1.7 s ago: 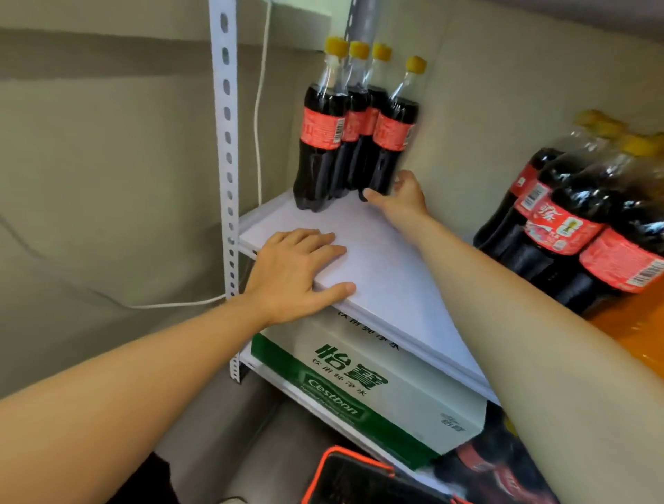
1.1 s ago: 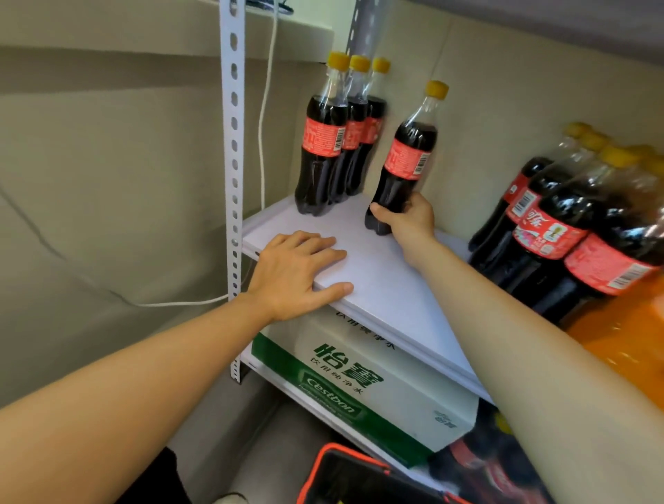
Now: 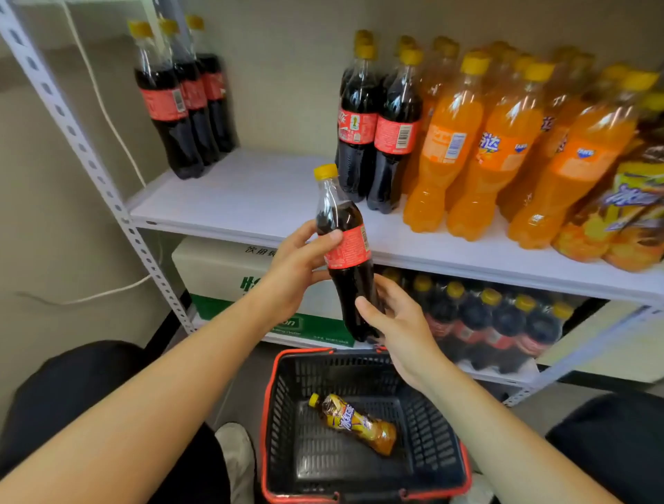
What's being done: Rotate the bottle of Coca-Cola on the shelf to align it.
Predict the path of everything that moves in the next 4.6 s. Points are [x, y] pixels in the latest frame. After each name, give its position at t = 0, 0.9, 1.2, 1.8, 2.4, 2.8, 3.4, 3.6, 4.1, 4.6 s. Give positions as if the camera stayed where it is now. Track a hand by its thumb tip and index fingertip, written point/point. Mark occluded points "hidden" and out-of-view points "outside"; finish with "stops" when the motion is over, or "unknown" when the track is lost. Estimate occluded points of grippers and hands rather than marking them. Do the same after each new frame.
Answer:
Coca-Cola bottle with yellow cap: [348, 253] [341, 254] [347, 248] [343, 245] [366, 290] [365, 308] [366, 302] [364, 298] [428, 258] [458, 262]
left hand: [339, 237]/[343, 229] [334, 238]/[331, 215] [330, 242]/[328, 223] [330, 239]/[318, 211] [369, 270]/[363, 243] [364, 275]/[365, 262] [346, 256]/[360, 237] [347, 256]/[353, 228] [374, 332]/[386, 268] [382, 305]/[390, 254]
right hand: [352, 299]/[358, 275] [381, 302]/[386, 284] [395, 287]/[386, 283] [396, 285]/[380, 279] [355, 324]/[369, 279] [356, 338]/[369, 288] [355, 332]/[370, 286] [353, 329]/[368, 282] [415, 269]/[412, 257] [441, 267]/[436, 258]

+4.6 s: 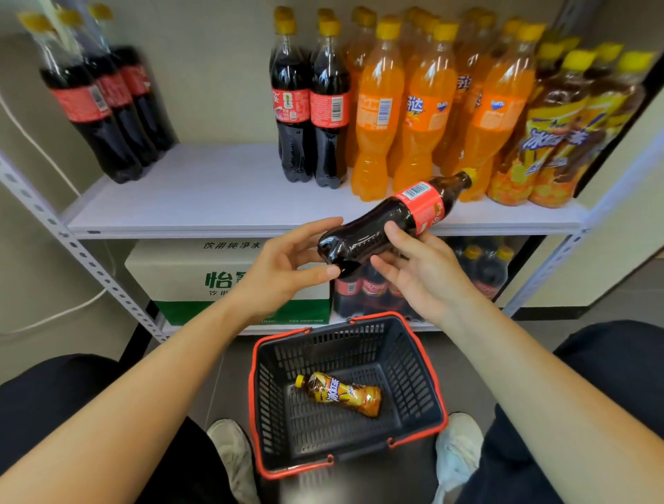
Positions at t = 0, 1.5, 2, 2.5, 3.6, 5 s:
Coca-Cola bottle with yellow cap: [399, 218] [343, 202] [300, 162] [276, 109] [308, 122] [330, 117]
left hand: [336, 269]/[338, 222] [342, 264]/[339, 227] [306, 226]/[296, 194] [298, 160]/[275, 140] [299, 183]/[296, 164] [259, 160]/[255, 151]
right hand: [386, 226]/[382, 219] [330, 242]/[348, 201] [345, 229]/[344, 203] [336, 252]/[340, 215] [331, 202]/[346, 178] [302, 215]/[313, 188]

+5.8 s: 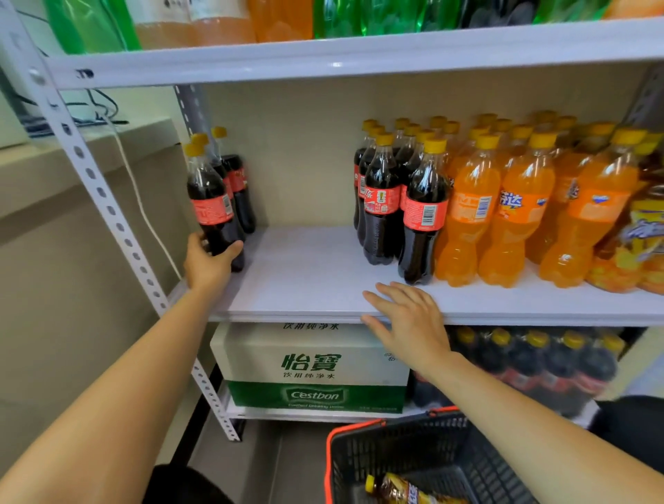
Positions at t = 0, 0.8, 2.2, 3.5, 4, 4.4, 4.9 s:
Coca-Cola bottle with yellow cap: [213, 210] [430, 336] [512, 398] [504, 430] [489, 433] [491, 450] [520, 373]
left hand: [239, 243]/[212, 236] [428, 392]/[408, 354] [503, 456]/[490, 432] [466, 393]/[460, 361] [454, 402]/[459, 384] [444, 369]/[450, 340] [489, 428]/[471, 348]
right hand: [364, 315]/[366, 290] [453, 337]/[435, 298] [507, 323]/[470, 325] [462, 442]/[444, 375] [451, 445]/[431, 373] [450, 426]/[436, 360] [527, 334]/[500, 311]

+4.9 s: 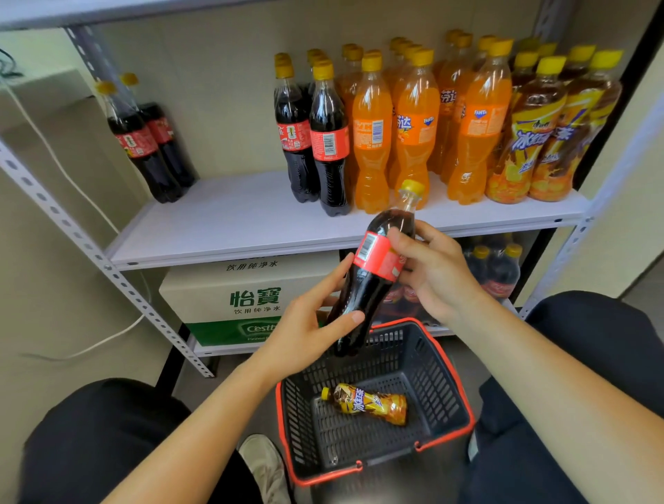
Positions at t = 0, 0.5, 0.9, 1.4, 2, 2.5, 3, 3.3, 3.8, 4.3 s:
Coca-Cola bottle with yellow cap: [377, 265] [388, 258] [386, 264] [382, 262] [354, 273] [282, 180] [266, 150] [286, 145] [294, 146] [294, 145]
left hand: [362, 314]/[353, 255] [354, 315]/[350, 263] [345, 318]/[348, 270] [367, 333]/[352, 278] [357, 334]/[346, 281] [307, 243]/[284, 209] [297, 195]/[270, 172] [314, 192]/[288, 168] [299, 202]/[290, 180] [176, 172]/[137, 173]
right hand: [392, 236]/[384, 223] [413, 219]/[403, 224] [406, 229]/[400, 230] [391, 241]/[397, 221] [352, 280]/[367, 213] [326, 242]/[326, 212] [326, 262]/[321, 227] [328, 260]/[323, 228] [327, 260]/[322, 227] [312, 244]/[321, 232]

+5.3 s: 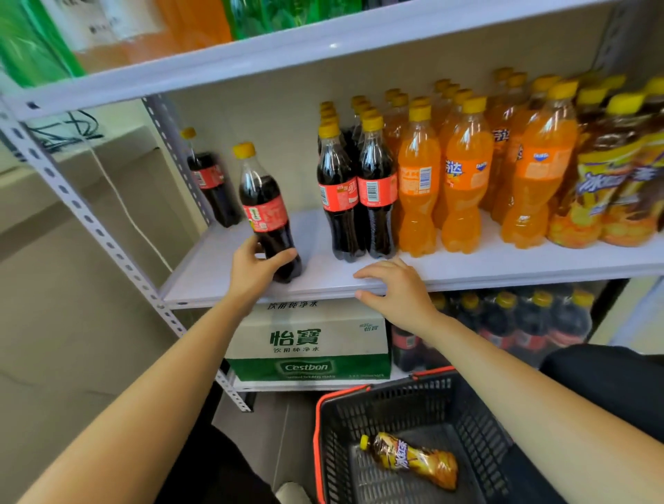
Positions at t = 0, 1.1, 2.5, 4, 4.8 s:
Coca-Cola bottle with yellow cap: [266, 214] [413, 301] [402, 339] [326, 278] [310, 262]
left hand: [292, 253]/[278, 241] [406, 351]/[406, 327] [400, 370]/[385, 319] [335, 277]/[340, 277] [332, 279]/[328, 268]
right hand: [356, 291]/[356, 274] [427, 254]/[406, 254] [432, 294]/[427, 288] [377, 328]/[372, 303] [372, 325]/[357, 302]

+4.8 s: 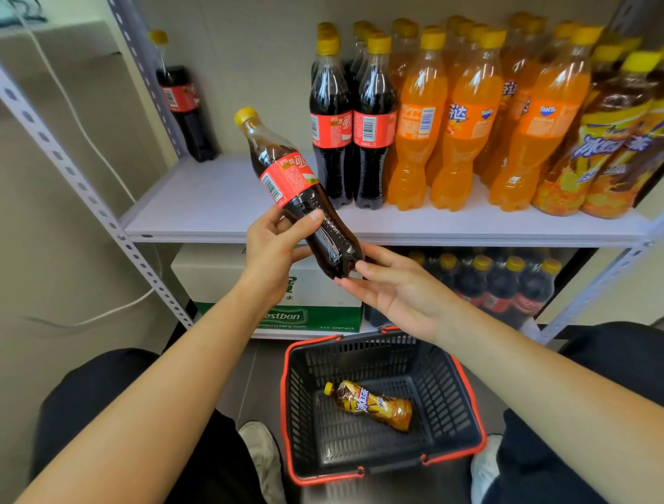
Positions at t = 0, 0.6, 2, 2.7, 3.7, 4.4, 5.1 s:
Coca-Cola bottle with yellow cap: [297, 192] [304, 197] [290, 116] stops
Coca-Cola bottle with yellow cap: [182, 98] [182, 98] [182, 98] [185, 99] [256, 152] [375, 238] [392, 269]
left hand: [318, 215]/[313, 207] [328, 237]/[312, 210] [276, 155]/[261, 135] [210, 141]/[187, 141] [286, 216]/[270, 192] [365, 291]/[365, 267] [388, 312]/[378, 281]
right hand: [355, 267]/[341, 245] [358, 278]/[354, 270] [311, 253]/[307, 222] [306, 253]/[304, 222] [307, 231]/[312, 206] [385, 228]/[374, 216] [392, 237]/[392, 215]

